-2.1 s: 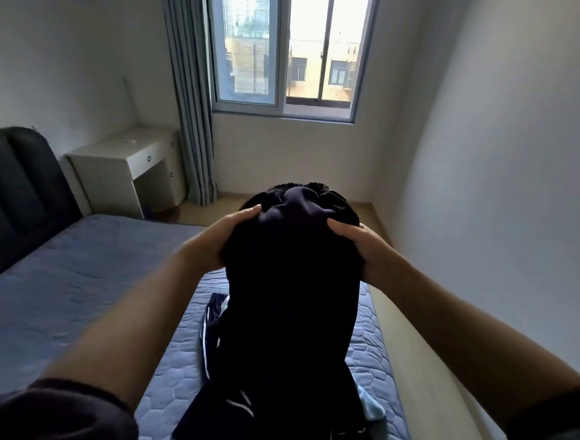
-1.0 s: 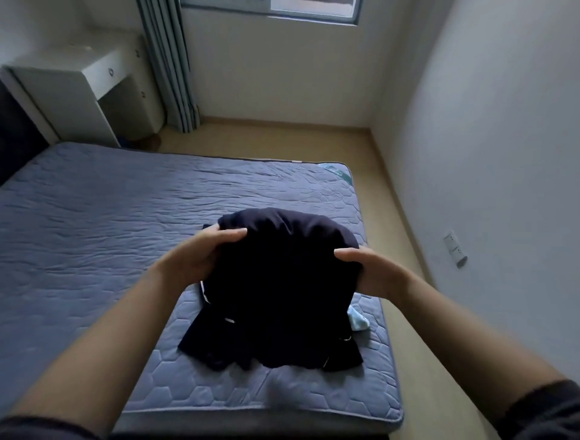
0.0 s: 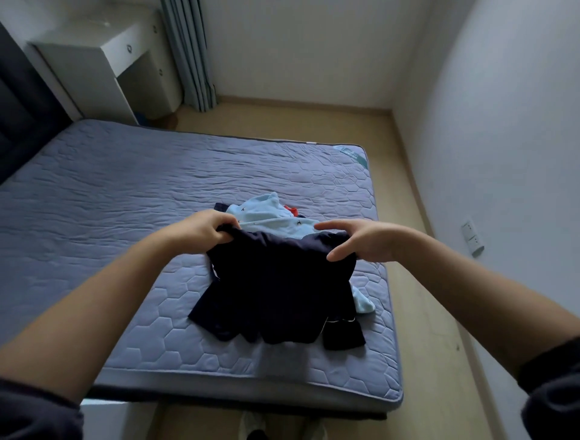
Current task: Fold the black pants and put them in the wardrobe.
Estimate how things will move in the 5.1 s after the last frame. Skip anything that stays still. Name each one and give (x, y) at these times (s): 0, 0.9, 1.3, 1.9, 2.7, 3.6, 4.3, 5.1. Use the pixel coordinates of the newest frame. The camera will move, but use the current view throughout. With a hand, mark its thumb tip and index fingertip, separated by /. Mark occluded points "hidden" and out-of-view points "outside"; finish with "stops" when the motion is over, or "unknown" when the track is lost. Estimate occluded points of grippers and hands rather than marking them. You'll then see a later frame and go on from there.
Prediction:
black track pants with white side stripes: (283, 281) (74, 201) (85, 199) (204, 319) (203, 320) (177, 283) (187, 294) (212, 330)
left hand: (231, 234)/(241, 234) outside (12, 199)/(6, 204) (207, 382)/(198, 384) (193, 332)/(179, 337) (152, 255)/(151, 256) (183, 313)/(180, 319) (204, 371)/(192, 372)
right hand: (327, 262)/(310, 232) (94, 122)/(95, 114) (125, 180)/(120, 165) (255, 341)/(245, 330) (208, 317)/(213, 299) (179, 252)/(176, 248) (207, 290)/(211, 286) (241, 334)/(243, 307)

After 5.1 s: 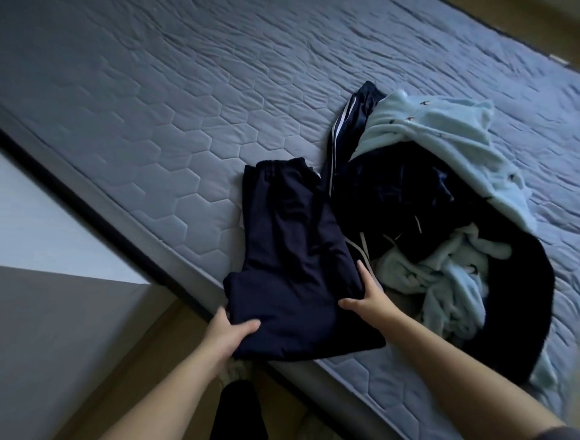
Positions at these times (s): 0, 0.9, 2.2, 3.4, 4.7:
black track pants with white side stripes: (295, 268) (276, 196) hidden hidden hidden
left hand: (260, 324)/(242, 308) (251, 189)/(230, 193) unknown
right hand: (337, 303)/(353, 262) (310, 191)/(330, 191) unknown

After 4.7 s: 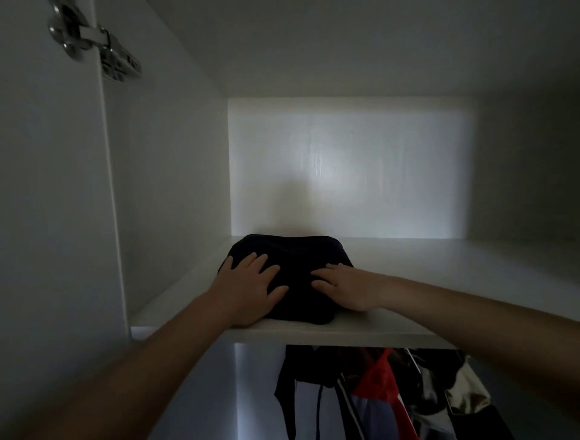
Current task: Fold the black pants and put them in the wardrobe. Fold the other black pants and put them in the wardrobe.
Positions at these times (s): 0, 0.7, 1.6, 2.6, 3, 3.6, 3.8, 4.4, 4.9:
black track pants with white side stripes: (290, 272) (256, 235) (254, 228) (281, 241) hidden hidden hidden hidden hidden
left hand: (284, 283)/(278, 259) (247, 259)/(244, 246) (244, 248)/(241, 242) (429, 319)/(448, 310) unknown
right hand: (311, 279)/(310, 270) (272, 253)/(274, 257) (273, 250)/(276, 242) (501, 335)/(487, 287) unknown

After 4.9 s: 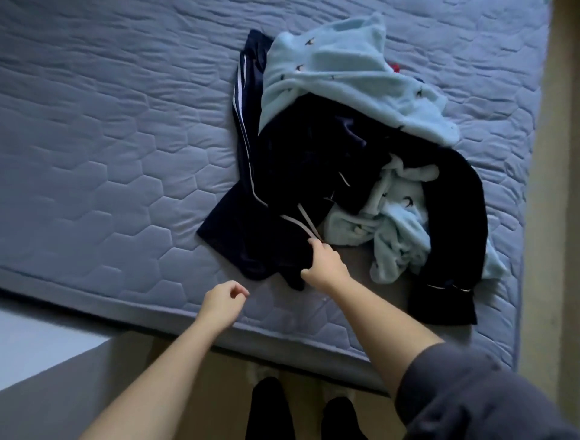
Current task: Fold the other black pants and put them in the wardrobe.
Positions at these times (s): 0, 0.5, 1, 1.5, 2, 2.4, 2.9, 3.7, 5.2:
black track pants with white side stripes: (256, 200) (254, 199) (251, 216) (232, 219) (226, 223) (214, 240) (189, 145) hidden hidden
left hand: (239, 295)/(250, 297) (226, 234)/(220, 223) (196, 244)/(188, 242) (200, 227)/(203, 215) (177, 265)/(195, 259) (154, 149)/(201, 176) (31, 76)/outside unknown
right hand: (305, 270)/(310, 239) (276, 277)/(264, 267) (282, 288)/(282, 290) (255, 301)/(243, 294) (226, 178)/(220, 181) (196, 209)/(187, 207) (227, 27)/(224, 37) unknown

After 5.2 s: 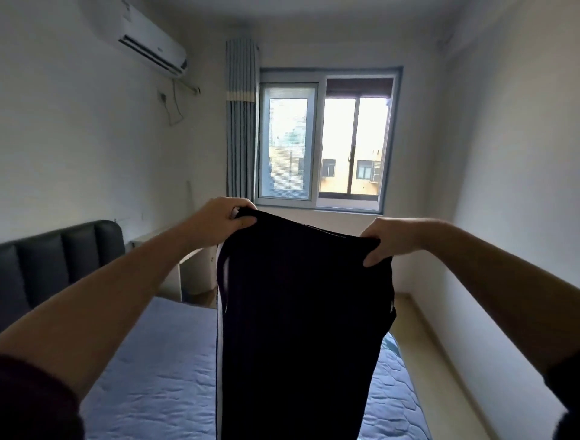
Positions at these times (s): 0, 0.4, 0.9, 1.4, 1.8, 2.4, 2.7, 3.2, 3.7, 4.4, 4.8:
black track pants with white side stripes: (299, 327) (309, 306) (306, 309) (305, 296) (322, 299) (300, 292) (301, 297) (306, 298) (304, 293) (264, 295) (190, 328)
left hand: (254, 220)/(259, 221) (247, 213)/(251, 203) (237, 226)/(232, 225) (229, 215)/(243, 218) (271, 207)/(275, 212) (292, 227)/(299, 227) (270, 231)/(292, 246) (274, 244)/(266, 244) (269, 234)/(274, 232) (249, 200)/(252, 186) (158, 231)/(144, 228)
right hand: (361, 262)/(359, 260) (374, 225)/(362, 223) (383, 232)/(400, 231) (370, 212)/(363, 206) (344, 230)/(327, 229) (317, 221)/(307, 220) (316, 224)/(307, 220) (307, 220)/(306, 220) (321, 225)/(325, 219) (298, 202)/(295, 204) (202, 238)/(210, 232)

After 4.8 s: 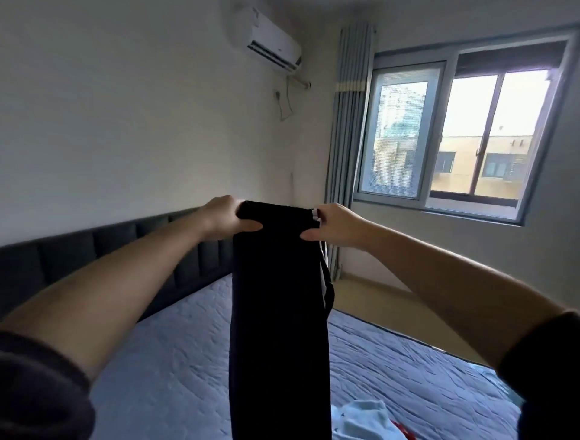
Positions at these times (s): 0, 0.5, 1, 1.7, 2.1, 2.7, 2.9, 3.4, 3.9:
black track pants with white side stripes: (281, 322) (215, 248) (224, 306) outside outside outside outside outside outside
left hand: (262, 224)/(251, 220) (211, 155)/(201, 156) (219, 271)/(206, 273) outside outside outside outside outside outside
right hand: (300, 236)/(309, 231) (252, 163)/(250, 153) (261, 279)/(259, 269) outside outside outside outside outside outside

